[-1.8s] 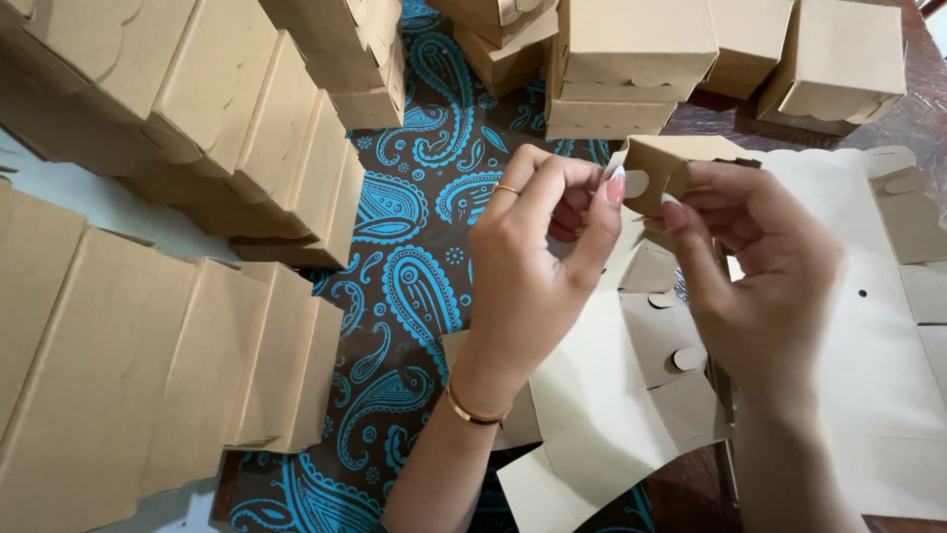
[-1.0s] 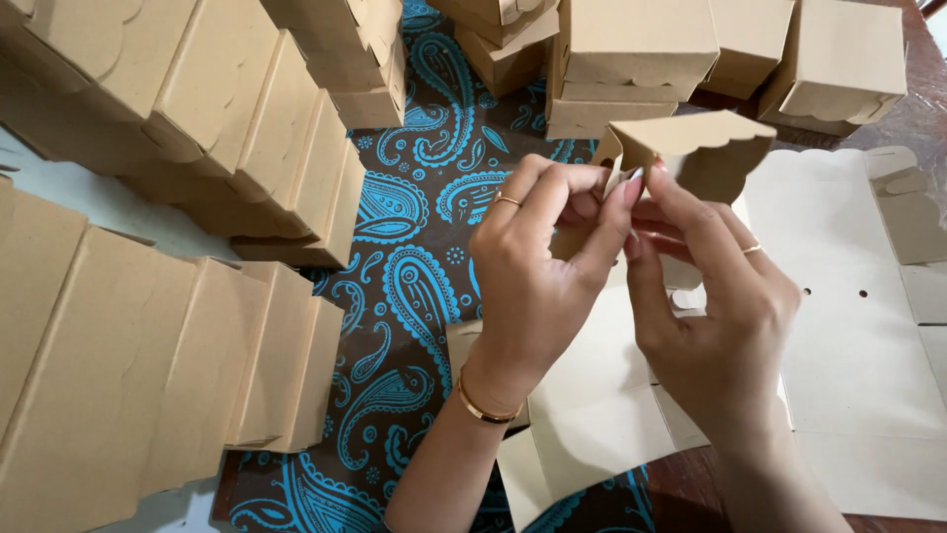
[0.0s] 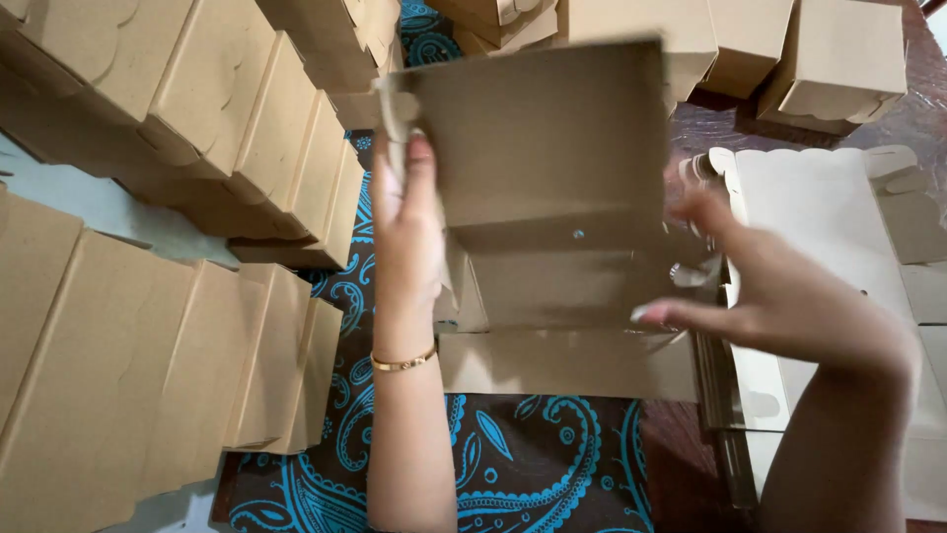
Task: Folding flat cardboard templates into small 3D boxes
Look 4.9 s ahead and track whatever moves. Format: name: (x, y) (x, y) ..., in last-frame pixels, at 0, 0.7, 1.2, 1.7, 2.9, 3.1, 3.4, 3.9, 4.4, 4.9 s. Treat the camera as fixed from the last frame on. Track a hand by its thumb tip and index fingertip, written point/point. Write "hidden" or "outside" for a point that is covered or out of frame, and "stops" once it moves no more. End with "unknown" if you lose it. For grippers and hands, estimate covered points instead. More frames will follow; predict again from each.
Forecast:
brown cardboard box with scalloped lid: (547, 237) (571, 326) (555, 297) (570, 282) (555, 223) (562, 223) (569, 230) (580, 244) stops
left hand: (419, 143)/(413, 102) (659, 223)/(588, 233) (558, 206)/(559, 181) (575, 195)/(552, 187) (598, 224)/(607, 190) (600, 226)/(613, 192) (613, 216)/(629, 213) (596, 210)/(557, 236) (582, 204)/(556, 227) (586, 205)/(559, 225)
right hand: (651, 315)/(667, 190) (648, 252)/(641, 258) (645, 248)/(670, 251) (658, 218)/(666, 232) (614, 195)/(638, 193) (613, 200)/(622, 178) (621, 194)/(635, 194) (701, 226)/(742, 230) (703, 387)/(766, 323) (781, 380)/(790, 330)

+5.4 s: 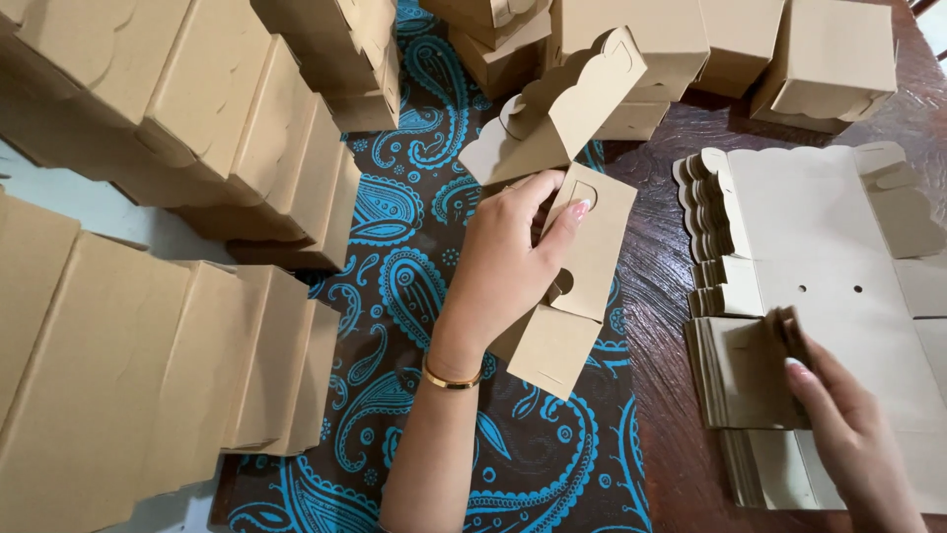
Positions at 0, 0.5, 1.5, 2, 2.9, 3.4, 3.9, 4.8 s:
brown cardboard box with scalloped lid: (574, 237) (606, 208) (733, 325) (728, 316) (669, 244) (653, 251) (640, 266) (646, 236)
left hand: (581, 203)/(553, 228) (624, 193)/(615, 179) (567, 178)/(542, 103) (621, 310)/(653, 165) (567, 234)/(582, 178) (581, 235)/(587, 149) (580, 190)/(574, 218) (620, 216)/(595, 221)
right hand: (792, 370)/(780, 326) (742, 288)/(779, 194) (854, 243)/(848, 227) (861, 308)/(794, 257) (761, 170)/(777, 160) (688, 181)/(684, 184) (627, 230)/(640, 205) (624, 244)/(626, 215)

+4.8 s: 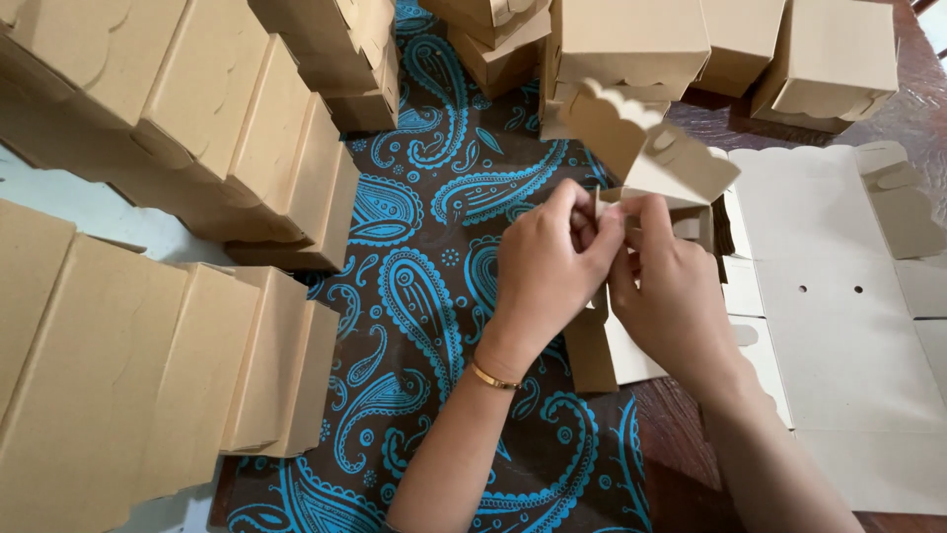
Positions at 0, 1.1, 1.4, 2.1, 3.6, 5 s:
brown cardboard box with scalloped lid: (644, 237) (621, 259) (658, 215) (599, 222) (568, 305) (621, 312)
left hand: (618, 217)/(592, 222) (654, 281)/(638, 174) (644, 272)/(605, 148) (515, 165)/(446, 189) (589, 186)/(579, 180) (641, 241)/(655, 197)
right hand: (622, 245)/(624, 216) (656, 221)/(641, 193) (718, 151)/(727, 176) (744, 189)/(740, 190) (623, 260)/(630, 261) (682, 204)/(697, 228)

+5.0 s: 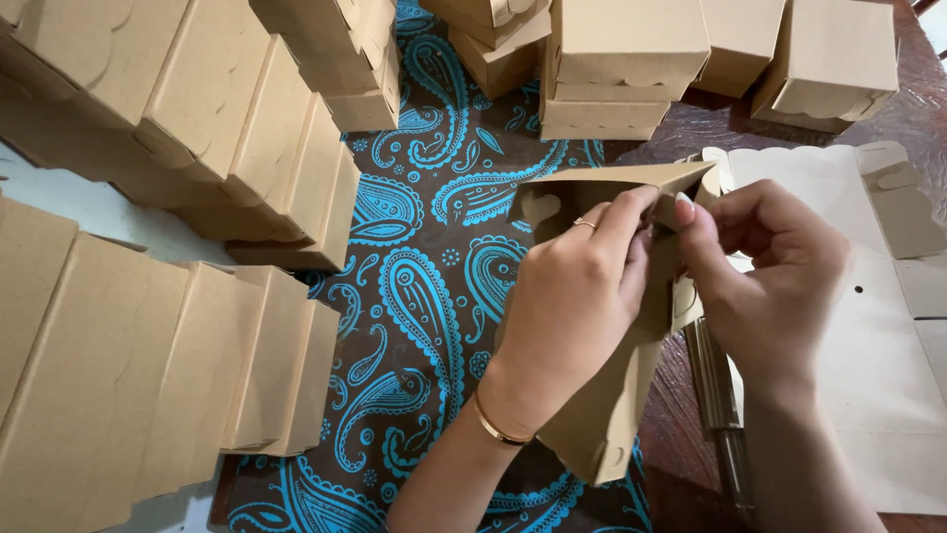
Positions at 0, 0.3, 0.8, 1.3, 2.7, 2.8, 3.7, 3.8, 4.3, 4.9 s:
brown cardboard box with scalloped lid: (621, 311) (611, 310) (600, 304) (630, 296) (704, 288) hidden (623, 221) (623, 227) (636, 233) (576, 251)
left hand: (642, 240)/(655, 196) (637, 239)/(653, 194) (633, 233)/(640, 197) (619, 213)/(617, 157) (725, 370)/(739, 195) (719, 326)/(735, 193) (683, 216)/(652, 218) (693, 224)/(646, 180) (700, 238)/(680, 127) (429, 147)/(428, 111)
right hand: (682, 203)/(697, 227) (672, 205)/(682, 219) (684, 212)/(714, 183) (737, 207)/(730, 162) (922, 195)/(925, 210) unknown

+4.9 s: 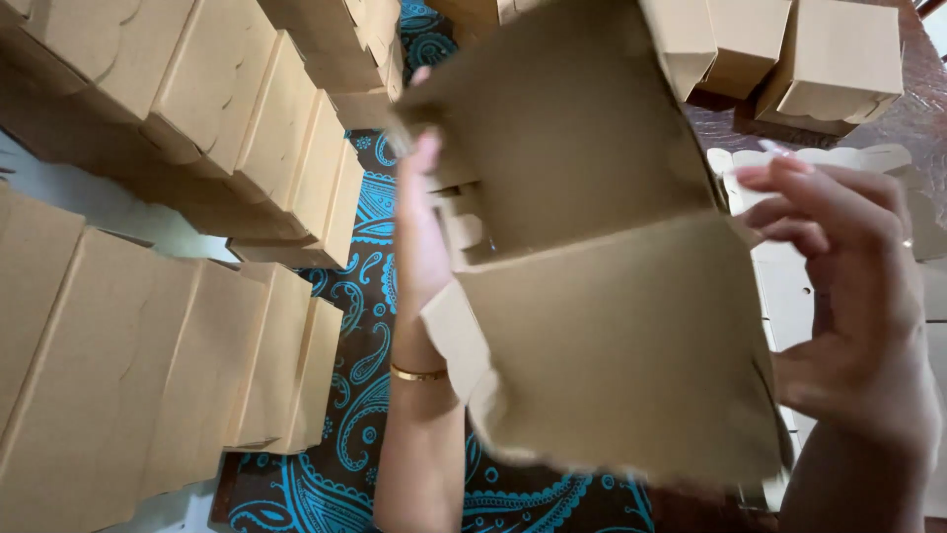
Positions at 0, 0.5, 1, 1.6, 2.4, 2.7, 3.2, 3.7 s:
brown cardboard box with scalloped lid: (592, 252) (607, 289) (696, 222) (698, 230) (666, 282) (615, 363) (453, 121) (453, 121)
left hand: (435, 145)/(433, 110) (504, 150)/(483, 86) (537, 181)/(531, 91) (508, 239)/(603, 152) (608, 332)/(613, 198) (585, 325)/(598, 219) (518, 176)/(507, 123) (522, 240)/(501, 175)
right hand: (687, 323)/(786, 177) (678, 380)/(675, 267) (844, 280)/(791, 182) (779, 253)/(797, 168) (793, 250)/(784, 162) (701, 342)/(649, 281) (594, 232)/(582, 198) (676, 348)/(650, 257)

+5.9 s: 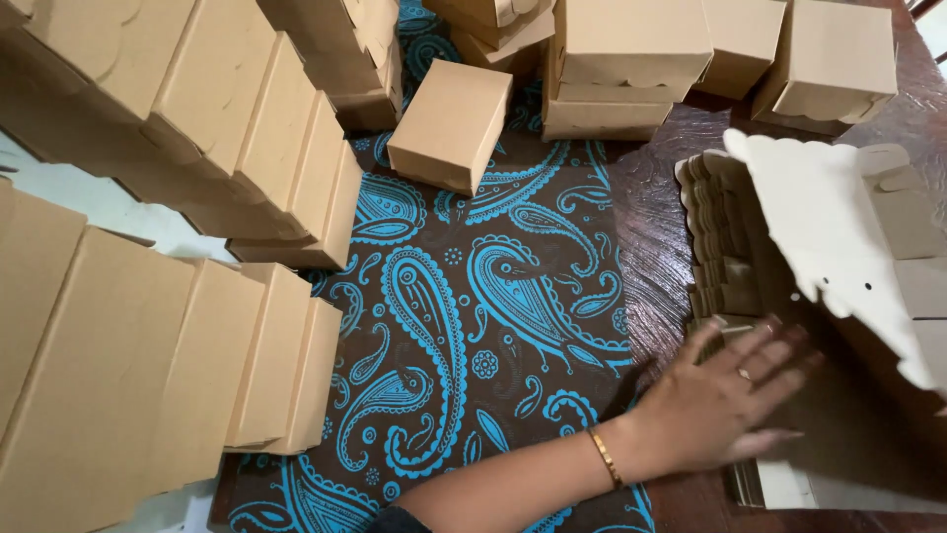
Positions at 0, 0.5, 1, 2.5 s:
flat cardboard box template: hidden hidden (789, 321) (555, 291)
left hand: (800, 439)/(815, 362) (762, 441)/(772, 363) (633, 300)/(662, 253) (496, 422)/(486, 343)

